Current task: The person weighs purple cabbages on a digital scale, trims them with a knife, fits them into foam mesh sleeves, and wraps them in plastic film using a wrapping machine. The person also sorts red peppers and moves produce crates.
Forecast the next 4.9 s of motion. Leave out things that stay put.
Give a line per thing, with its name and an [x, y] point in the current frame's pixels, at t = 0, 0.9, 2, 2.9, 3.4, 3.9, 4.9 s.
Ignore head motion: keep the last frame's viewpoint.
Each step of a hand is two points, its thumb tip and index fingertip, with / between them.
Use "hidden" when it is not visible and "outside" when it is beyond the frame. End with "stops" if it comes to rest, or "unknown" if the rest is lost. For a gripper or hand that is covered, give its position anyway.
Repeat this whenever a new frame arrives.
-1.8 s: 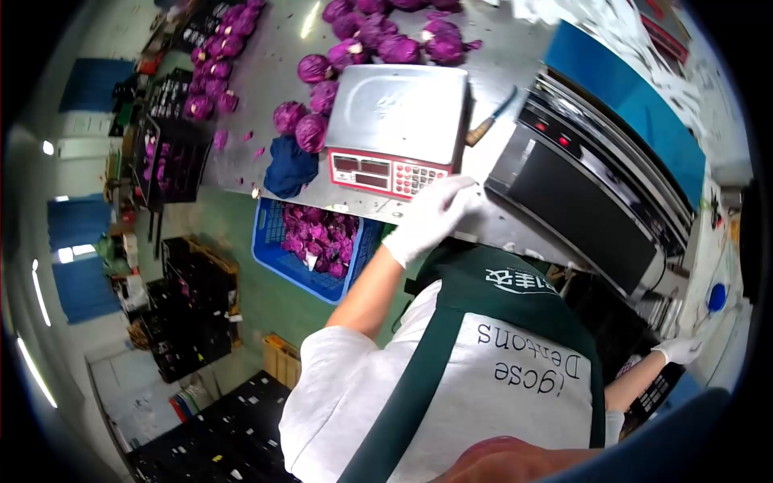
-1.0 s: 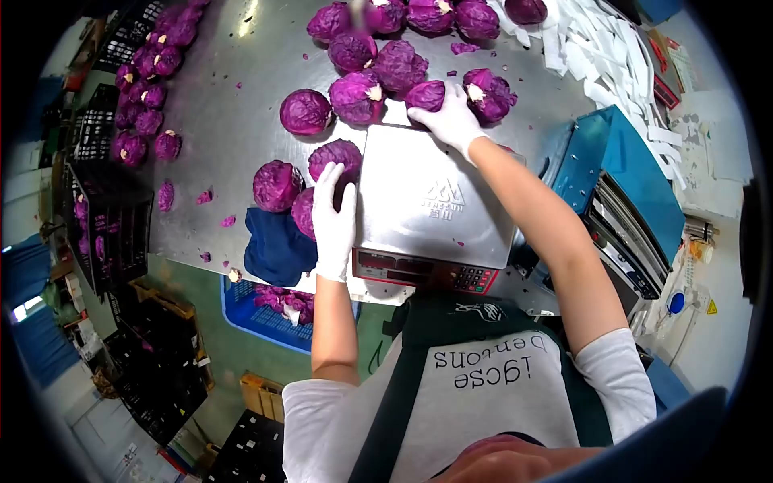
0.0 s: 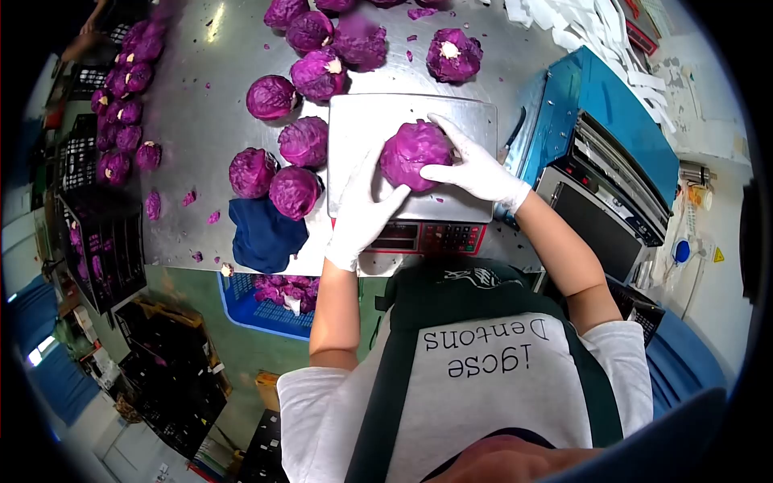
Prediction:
purple cabbage: [285, 12] [285, 12] [285, 12] [290, 4] [272, 40] [330, 161] [346, 181]
left hand: [407, 190]/[381, 146] [321, 194]/[301, 166] [383, 24]/[361, 11] [307, 7]/[271, 1] [272, 46]/[259, 30] [354, 185]/[301, 141] [464, 277]/[465, 246]
right hand: [422, 175]/[430, 117] [689, 407]/[670, 432] [467, 64]/[486, 47] [447, 89]/[453, 59] [502, 20]/[514, 15] outside [472, 256]/[466, 251]

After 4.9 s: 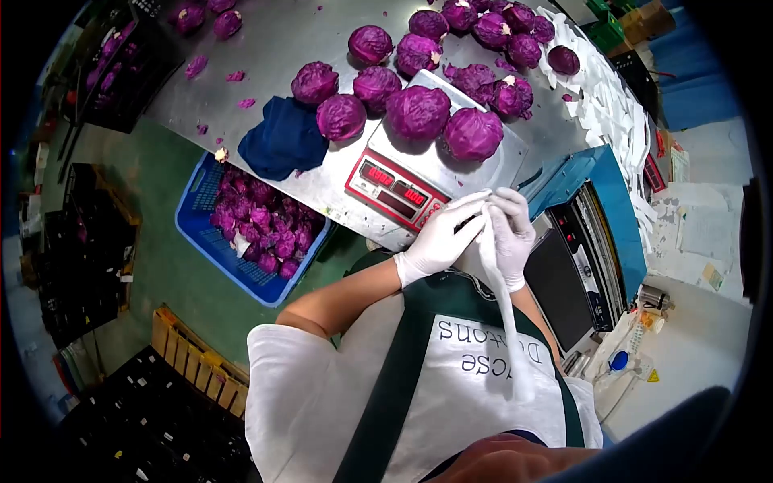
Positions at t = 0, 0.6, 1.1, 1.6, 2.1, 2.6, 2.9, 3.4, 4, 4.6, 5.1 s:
purple cabbage: [472, 134] [472, 134] [472, 134] [472, 138] [477, 237] [487, 187] [495, 164] [488, 170] stops
purple cabbage: [418, 114] [418, 114] [418, 114] [419, 120] [413, 221] [443, 167] [457, 148] [455, 155] [452, 159] [445, 155] [456, 159]
white foam mesh sleeve: [499, 278] [522, 237] [496, 207] [445, 129] [442, 231] [466, 166] [471, 157] [471, 166] [472, 167] [465, 163] [474, 166]
left hand: [482, 222]/[490, 201] [464, 183]/[475, 190] [458, 160]/[489, 164] [411, 95]/[392, 83] [405, 179]/[422, 188] [417, 183]/[438, 177] [415, 158]/[438, 171] [469, 164]/[468, 134] [466, 156]/[470, 146] [444, 154]/[420, 120] [427, 143]/[444, 137]
right hand: [493, 211]/[491, 203] [500, 239]/[472, 228] [517, 218]/[505, 201] [503, 131]/[504, 124] [502, 200]/[482, 197] [493, 216]/[489, 208] [507, 203]/[492, 204] [503, 146]/[501, 143] [512, 169]/[509, 155] [516, 175]/[517, 162] [526, 184]/[516, 176]

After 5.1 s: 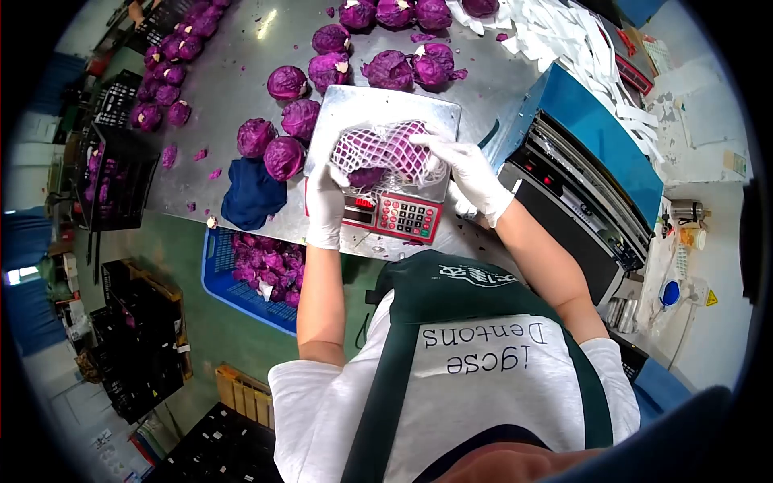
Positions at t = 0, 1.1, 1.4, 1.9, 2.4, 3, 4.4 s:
purple cabbage: [411, 150] [626, 163] [625, 165] [623, 154] [620, 158] [634, 165] [653, 235]
purple cabbage: [360, 157] [633, 130] [639, 131] [643, 138] [637, 130] [638, 134] [667, 210]
white foam mesh sleeve: [385, 155] [627, 147] [630, 147] [630, 145] [624, 144] [638, 153] [667, 229]
clear plastic film sheet: hidden [604, 195] [604, 195] [604, 195] [604, 195] [605, 196] [662, 219]
left hand: [326, 157]/[341, 144] [636, 109]/[634, 110] [636, 117]/[629, 102] [625, 117]/[617, 105] [642, 136]/[635, 108] [576, 161]/[585, 170] [672, 253]/[651, 229]
right hand: [430, 149]/[420, 146] [646, 174]/[641, 181] [655, 141]/[659, 139] [663, 177]/[659, 167] [648, 140]/[652, 131] [632, 225]/[629, 222] [669, 262]/[656, 225]

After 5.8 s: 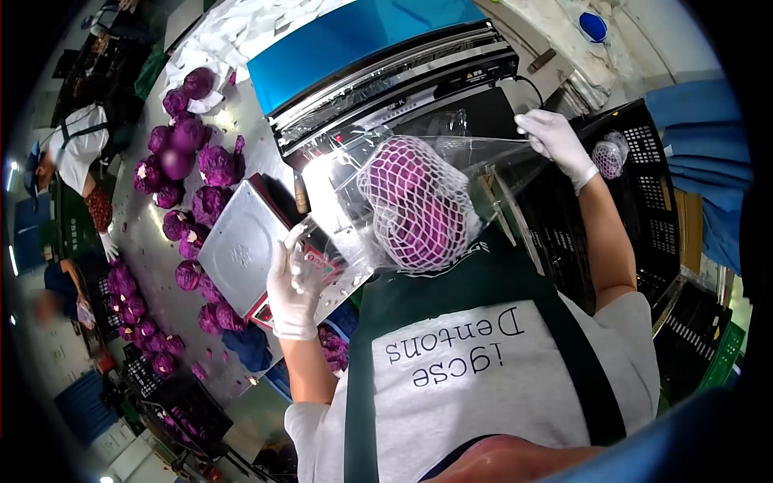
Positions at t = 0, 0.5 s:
purple cabbage: [424, 227] [444, 238]
purple cabbage: [400, 178] [421, 187]
white foam mesh sleeve: [414, 204] [434, 216]
left hand: [274, 243]/[296, 226] [421, 195]/[434, 197]
right hand: [516, 119]/[523, 136] [497, 178]/[503, 185]

